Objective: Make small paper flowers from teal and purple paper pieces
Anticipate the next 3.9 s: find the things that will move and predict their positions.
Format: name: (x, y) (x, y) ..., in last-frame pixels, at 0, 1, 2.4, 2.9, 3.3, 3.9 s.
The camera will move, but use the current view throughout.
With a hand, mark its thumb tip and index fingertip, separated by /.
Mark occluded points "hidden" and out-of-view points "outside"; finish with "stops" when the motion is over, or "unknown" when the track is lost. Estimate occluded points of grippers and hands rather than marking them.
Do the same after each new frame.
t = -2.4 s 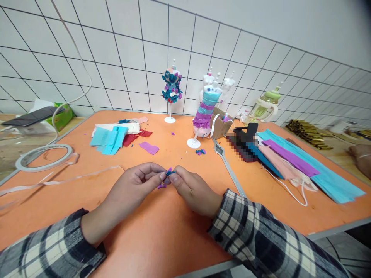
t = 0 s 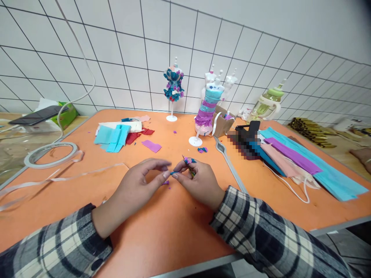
small teal and purple paper piece: (172, 174) (166, 164) (171, 168) (172, 168) (173, 172) (174, 172)
yellow and black thread snips: (192, 171) (186, 175) hidden hidden hidden hidden
left hand: (170, 172)/(171, 167) (167, 168)/(164, 169) (167, 170)/(165, 173) (171, 171)/(168, 174) (172, 174)/(171, 178) (173, 173)/(171, 176)
right hand: (173, 174)/(174, 174) (183, 160)/(177, 176) (174, 164)/(173, 183) stops

